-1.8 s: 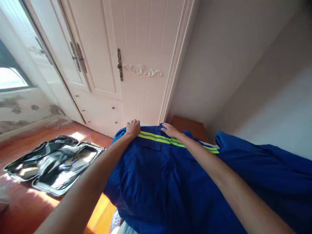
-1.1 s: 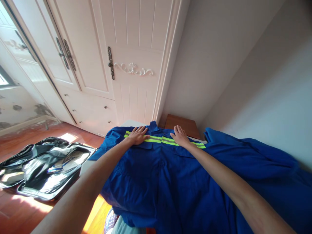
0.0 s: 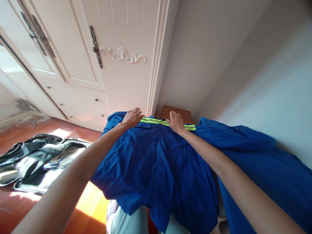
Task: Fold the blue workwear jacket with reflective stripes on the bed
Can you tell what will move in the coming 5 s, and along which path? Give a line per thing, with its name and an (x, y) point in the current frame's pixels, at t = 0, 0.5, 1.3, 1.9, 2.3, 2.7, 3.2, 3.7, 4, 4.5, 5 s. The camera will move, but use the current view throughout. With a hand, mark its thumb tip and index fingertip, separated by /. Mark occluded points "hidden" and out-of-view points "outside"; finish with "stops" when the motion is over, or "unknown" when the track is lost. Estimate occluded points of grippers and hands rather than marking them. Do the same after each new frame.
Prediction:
blue workwear jacket with reflective stripes: (158, 159) (158, 157) (157, 167) (157, 172) (155, 162) (156, 165) (154, 168) (157, 169) (157, 174) (157, 166) (156, 167)
left hand: (144, 116)/(143, 114) (133, 147)/(137, 135) (120, 173)/(127, 150) (110, 180)/(109, 152) unknown
right hand: (166, 118)/(171, 112) (170, 154)/(169, 142) (185, 195)/(179, 171) (173, 173)/(169, 160) (157, 162)/(158, 142) (165, 152)/(165, 138) (158, 157)/(164, 137) (159, 157)/(164, 138) unknown

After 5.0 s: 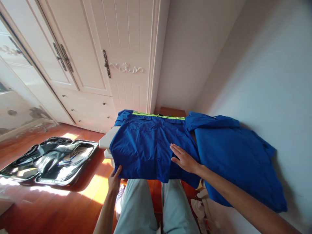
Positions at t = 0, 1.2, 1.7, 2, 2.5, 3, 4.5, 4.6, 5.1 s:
left hand: (122, 165)/(121, 164) (156, 137)/(153, 129) (153, 128)/(150, 121) (154, 129)/(152, 121) (154, 146)/(156, 134) (135, 157)/(137, 141) (122, 135)/(120, 135) (134, 131)/(133, 127) (140, 144)/(140, 134)
right hand: (171, 160)/(169, 147) (176, 160)/(178, 148) (173, 147)/(174, 138) (173, 156)/(173, 143) (182, 183)/(179, 163) (167, 172)/(164, 157) (179, 152)/(182, 144) (175, 143)/(176, 134) (177, 154)/(182, 143)

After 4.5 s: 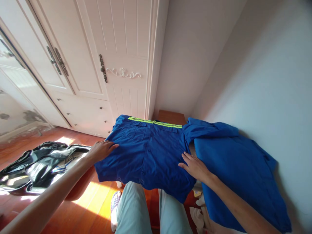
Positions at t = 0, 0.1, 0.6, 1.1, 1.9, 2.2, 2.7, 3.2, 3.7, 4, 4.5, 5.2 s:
blue workwear jacket with reflective stripes: (149, 152) (149, 152) (153, 154) (153, 156) (149, 157) stops
left hand: (118, 146)/(117, 145) (131, 141)/(131, 136) (137, 154)/(137, 143) unknown
right hand: (178, 165)/(181, 154) (173, 154)/(175, 144) (176, 165)/(181, 153) (165, 146)/(166, 140) (146, 134)/(149, 128) (145, 117)/(146, 113) (142, 127)/(144, 122) (155, 122)/(154, 120) (159, 125)/(160, 123) (164, 120)/(165, 124) (159, 122)/(160, 118) (140, 119)/(140, 115)

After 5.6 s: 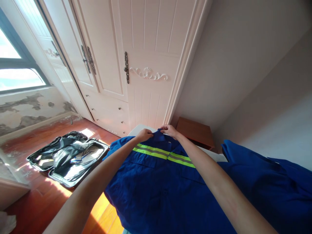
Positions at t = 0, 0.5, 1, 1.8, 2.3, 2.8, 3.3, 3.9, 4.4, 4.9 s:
left hand: (153, 135)/(151, 138) (160, 132)/(158, 133) (158, 131)/(155, 133) (158, 129)/(153, 134) (155, 131)/(147, 134) (157, 136)/(156, 137) (158, 134)/(158, 134) (155, 127)/(155, 133) (161, 139)/(163, 133) (157, 132)/(157, 133)
right hand: (158, 132)/(159, 131) (157, 134)/(158, 129) (165, 136)/(163, 132) (166, 131)/(166, 134) (166, 131)/(164, 132) (157, 138)/(155, 128) (158, 128)/(157, 125) (161, 133)/(160, 131) (164, 132)/(161, 131) unknown

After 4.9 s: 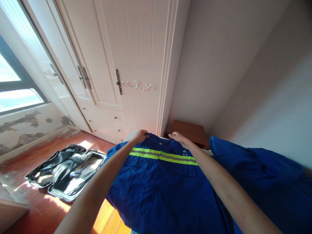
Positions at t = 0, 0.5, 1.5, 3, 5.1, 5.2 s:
blue workwear jacket with reflective stripes: (157, 185) (158, 185) (161, 186) (158, 184) (158, 205) (156, 197)
left hand: (148, 136)/(149, 136) (152, 136)/(151, 136) (156, 145)/(153, 137) (157, 145)/(156, 139) unknown

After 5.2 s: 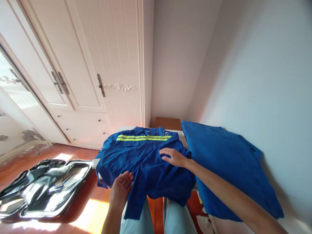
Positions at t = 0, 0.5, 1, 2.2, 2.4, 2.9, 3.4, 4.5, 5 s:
blue workwear jacket with reflective stripes: (145, 162) (146, 162) (145, 160) (142, 160) (142, 160) (141, 160) (142, 159) (138, 160) (138, 159)
left hand: (122, 175)/(127, 173) (143, 178)/(137, 171) (167, 140)/(166, 136) (176, 131)/(174, 134) (177, 130)/(176, 132) (177, 132)/(177, 134) (176, 148)/(178, 141) (168, 145)/(168, 139) unknown
right hand: (163, 158)/(159, 155) (177, 138)/(173, 137) (175, 139)/(176, 139) (180, 160)/(178, 151) (179, 164)/(180, 153) (185, 172)/(181, 159) (170, 164)/(173, 154) (182, 159)/(185, 155) (178, 154)/(185, 148)

